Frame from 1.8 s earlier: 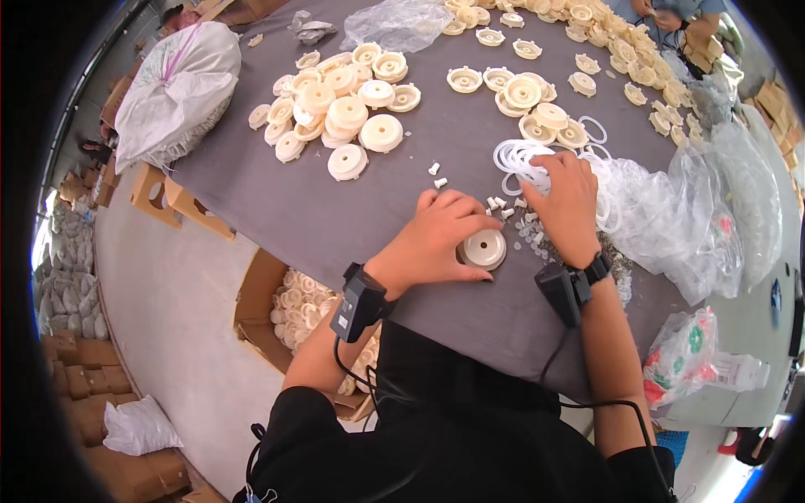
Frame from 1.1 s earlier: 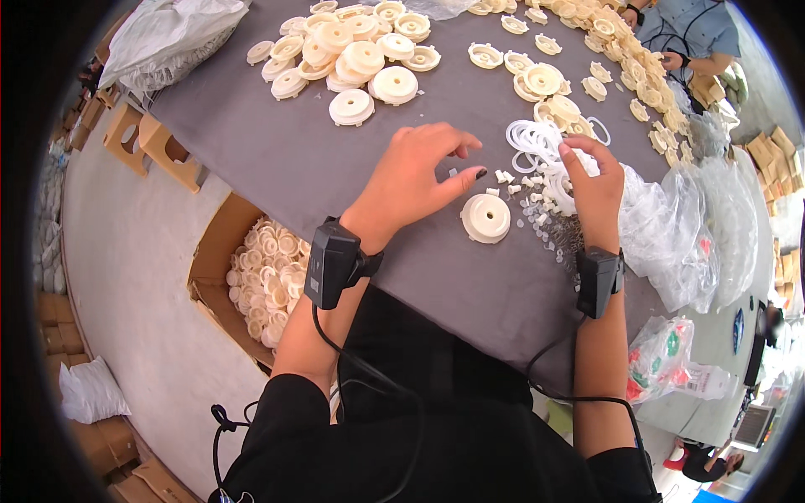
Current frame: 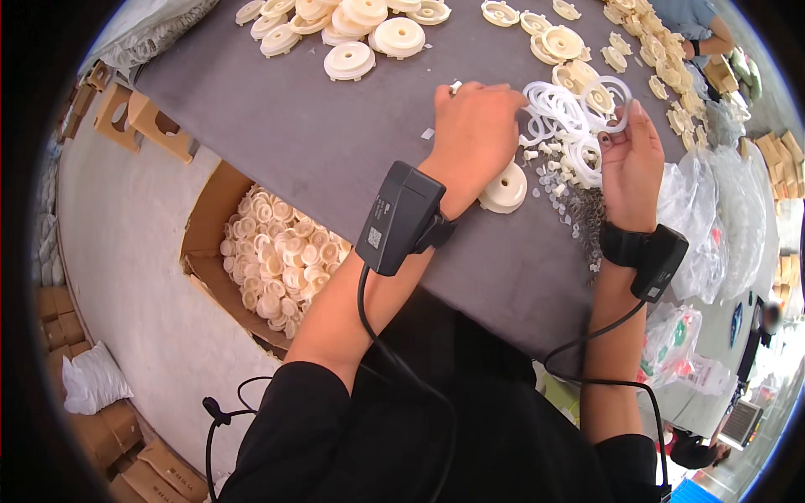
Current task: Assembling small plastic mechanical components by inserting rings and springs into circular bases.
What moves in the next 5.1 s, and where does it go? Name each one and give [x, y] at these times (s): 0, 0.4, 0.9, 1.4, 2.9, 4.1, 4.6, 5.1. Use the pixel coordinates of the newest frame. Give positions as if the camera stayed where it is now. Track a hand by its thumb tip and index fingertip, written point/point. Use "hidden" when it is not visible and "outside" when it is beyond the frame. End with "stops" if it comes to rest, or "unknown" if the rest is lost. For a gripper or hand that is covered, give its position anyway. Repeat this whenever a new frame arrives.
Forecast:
cream circular plastic base: [504, 187] [504, 187] [504, 187] [504, 185] [500, 183] [495, 13] [470, 20] outside
translucent white ring: [606, 103] [541, 157] [511, 178] [507, 186] [498, 187] hidden hidden hidden
translucent white ring: hidden [517, 123] [537, 126] stops
translucent white ring: hidden hidden hidden hidden hidden [520, 165] [545, 183] [539, 183]
left hand: [510, 118]/[520, 104] [518, 141]/[521, 127] [471, 187]/[487, 177] [477, 200]/[473, 187] [483, 151]/[469, 148] [540, 74]/[542, 49] [522, 64]/[519, 46] [463, 18]/[462, 12]
right hand: [636, 109]/[623, 103] [569, 155]/[558, 140] [542, 203]/[539, 190] [524, 209]/[526, 175] [525, 171]/[527, 171] [541, 186]/[542, 172] [560, 204]/[562, 190] [555, 203]/[558, 191]

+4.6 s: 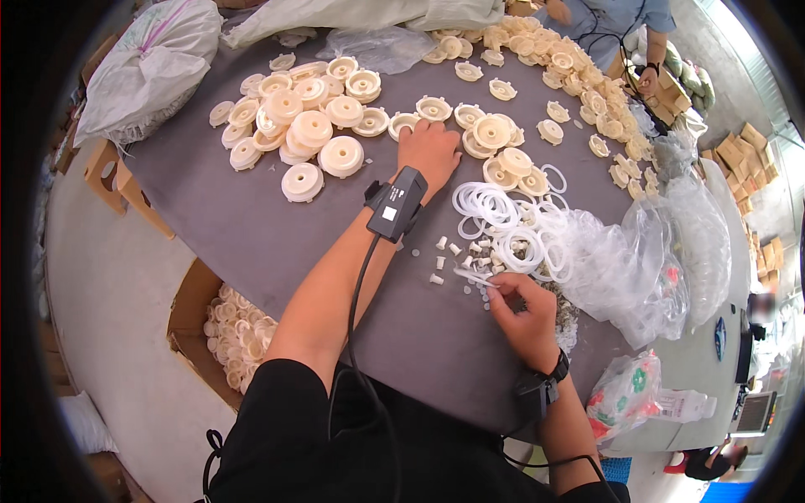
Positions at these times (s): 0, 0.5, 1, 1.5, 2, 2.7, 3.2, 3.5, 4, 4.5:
cream circular plastic base: [405, 126] [363, 84] [357, 90] hidden hidden hidden hidden hidden hidden hidden
cream circular plastic base: [434, 108] [434, 108] [435, 204] [435, 336] [438, 339] [438, 340] [439, 339] [439, 339] [438, 336] [434, 334]
translucent white ring: [475, 278] [471, 278] [478, 274] [482, 321] [439, 337] [437, 346] [438, 348] [437, 341] stops
left hand: [457, 159]/[453, 141] [401, 121]/[400, 113] [446, 136]/[449, 130] [427, 307]/[428, 301] [418, 334]/[416, 325] [406, 349]/[422, 320] [402, 343]/[424, 319] [407, 327]/[416, 318] [418, 313]/[410, 309] [430, 352]/[429, 304]
right hand: [491, 294]/[492, 282] [487, 294]/[488, 283] [496, 288]/[499, 280] [509, 304]/[500, 306] [458, 335]/[467, 336] [467, 346]/[454, 321] [470, 342]/[450, 321] [469, 336]/[453, 319] [459, 323]/[459, 319] [482, 296]/[482, 286]

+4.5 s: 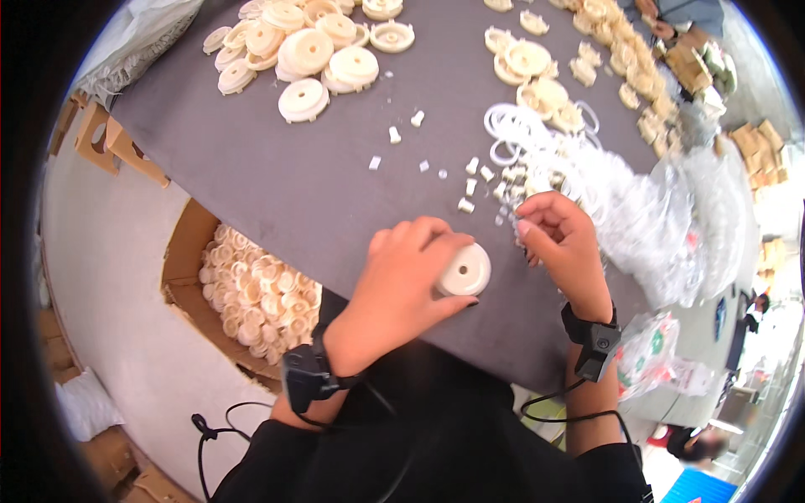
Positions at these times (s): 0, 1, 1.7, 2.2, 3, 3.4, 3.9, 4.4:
cream circular plastic base: [463, 269] [311, 49] stops
cream circular plastic base: [550, 94] [474, 261] [468, 253] [463, 253] [456, 254] [460, 253] [459, 250] [454, 255]
translucent white ring: [463, 272] [309, 48] hidden hidden hidden hidden hidden hidden
translucent white ring: hidden hidden [601, 161] [593, 168] [480, 273] [462, 260] [459, 253] [454, 257]
left hand: [459, 290]/[463, 233] [475, 275]/[481, 221] [466, 264]/[473, 228] [466, 256]/[471, 222] [445, 264]/[444, 252] [431, 254]/[428, 244] [427, 231]/[430, 229] [431, 263]/[430, 237]
right hand: [520, 229]/[520, 219] [487, 276]/[488, 226] [619, 163]/[616, 156] [612, 168]/[615, 166] [501, 269]/[501, 259] [491, 255]/[494, 245] [484, 237]/[486, 228] [482, 240]/[479, 230]

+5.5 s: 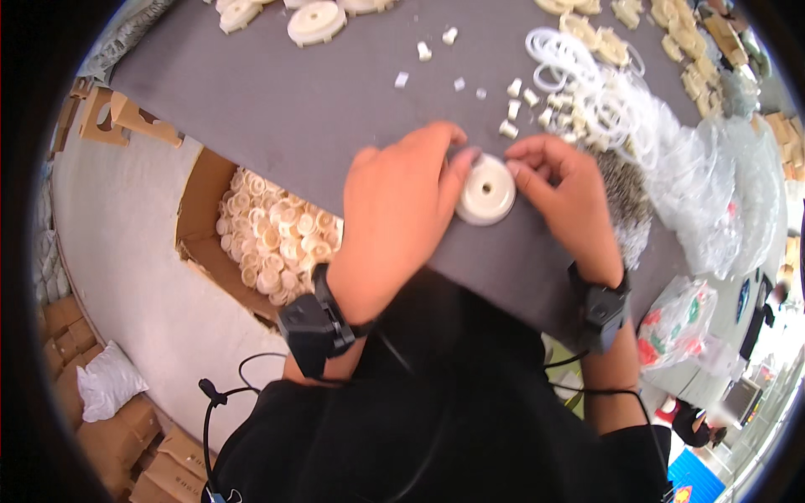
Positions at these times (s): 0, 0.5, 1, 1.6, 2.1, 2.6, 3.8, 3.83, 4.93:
cream circular plastic base: [484, 190] outside outside stops
cream circular plastic base: [579, 31] [579, 31] [596, 15] [486, 222] [486, 222] [486, 222] [492, 231] [492, 231] [490, 224]
translucent white ring: [484, 191] outside hidden hidden hidden hidden hidden hidden hidden
translucent white ring: hidden hidden hidden [590, 91] [626, 64] [522, 218] [491, 237] [490, 237] [489, 228]
left hand: [461, 176]/[456, 150] [435, 23]/outside [456, 4]/outside [454, 3]/outside [465, 2]/outside [490, 210]/[499, 200] [446, 231]/[456, 213] [447, 228]/[455, 212] [451, 213]/[461, 198]
right hand: [512, 171]/[512, 162] [594, 79]/[602, 59] [615, 35]/[611, 27] [570, 103]/[580, 94] [656, 81]/[643, 79] [559, 199]/[551, 199] [523, 226]/[532, 222] [523, 224]/[531, 220] [525, 227]/[515, 202]

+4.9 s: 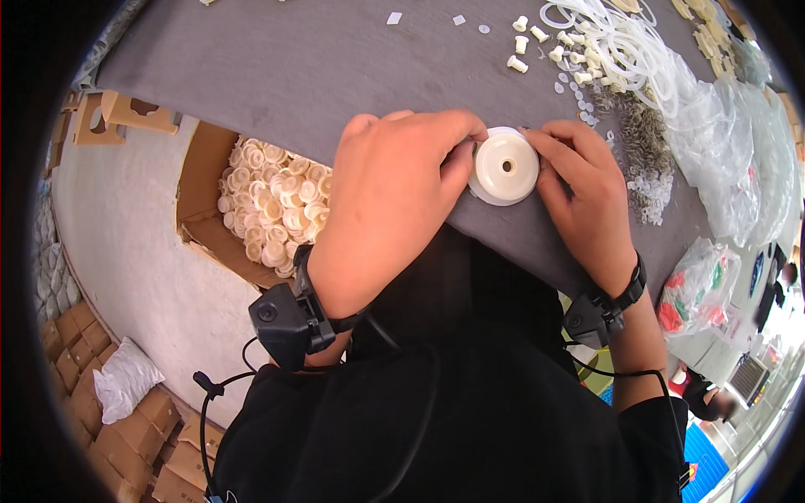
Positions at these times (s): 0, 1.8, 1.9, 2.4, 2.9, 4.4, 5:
cream circular plastic base: [506, 166] outside stops
cream circular plastic base: outside outside outside [555, 17] [506, 137] [507, 132] [490, 146]
translucent white ring: hidden hidden hidden hidden [601, 17] [512, 123] [494, 139]
left hand: [461, 150]/[472, 133] outside outside outside outside [479, 128]/[490, 107] [463, 105]/[469, 97]
right hand: [545, 168]/[532, 139] outside outside outside/[564, 2] [594, 30]/[602, 19] [545, 131]/[547, 113] [530, 127]/[529, 115]

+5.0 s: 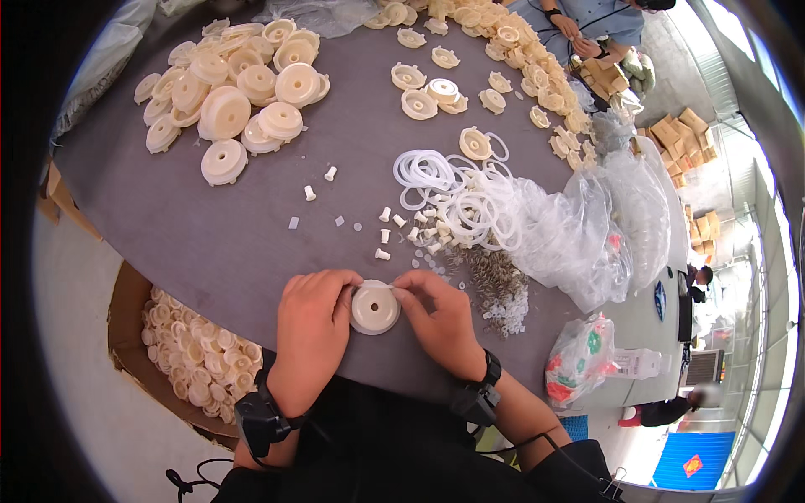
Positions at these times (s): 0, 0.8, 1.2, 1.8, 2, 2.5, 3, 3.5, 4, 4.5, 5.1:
cream circular plastic base: [374, 307] [381, 297] [381, 298] [385, 298] [386, 298] [377, 299] [265, 75] [268, 62] [268, 62] [268, 62] hidden
cream circular plastic base: [419, 104] [419, 104] [419, 104] [419, 104] [419, 104] [419, 104] [419, 104] [418, 104] [449, 133] [411, 310] [411, 310]
translucent white ring: [374, 309] [379, 299] [378, 300] [383, 300] [384, 301] [376, 304] [265, 77] hidden hidden hidden hidden
translucent white ring: hidden hidden hidden hidden hidden hidden hidden hidden hidden [468, 188] [436, 278]
left hand: [349, 289]/[352, 283] [355, 283]/[357, 269] [354, 285]/[355, 274] [356, 286]/[363, 277] [358, 288]/[365, 279] [368, 306]/[366, 275] [285, 102]/[252, 59] [406, 118]/[407, 93] [419, 116]/[420, 138] [393, 269]/[386, 262] [405, 279]/[408, 256]
right hand: [399, 293]/[398, 283] [403, 284]/[404, 275] [403, 285]/[404, 275] [407, 286]/[408, 276] [409, 288]/[408, 277] [406, 300]/[402, 284] [402, 294]/[399, 277] [389, 302]/[388, 289] [459, 251]/[460, 238] [453, 181]/[457, 172] [460, 282]/[453, 275]

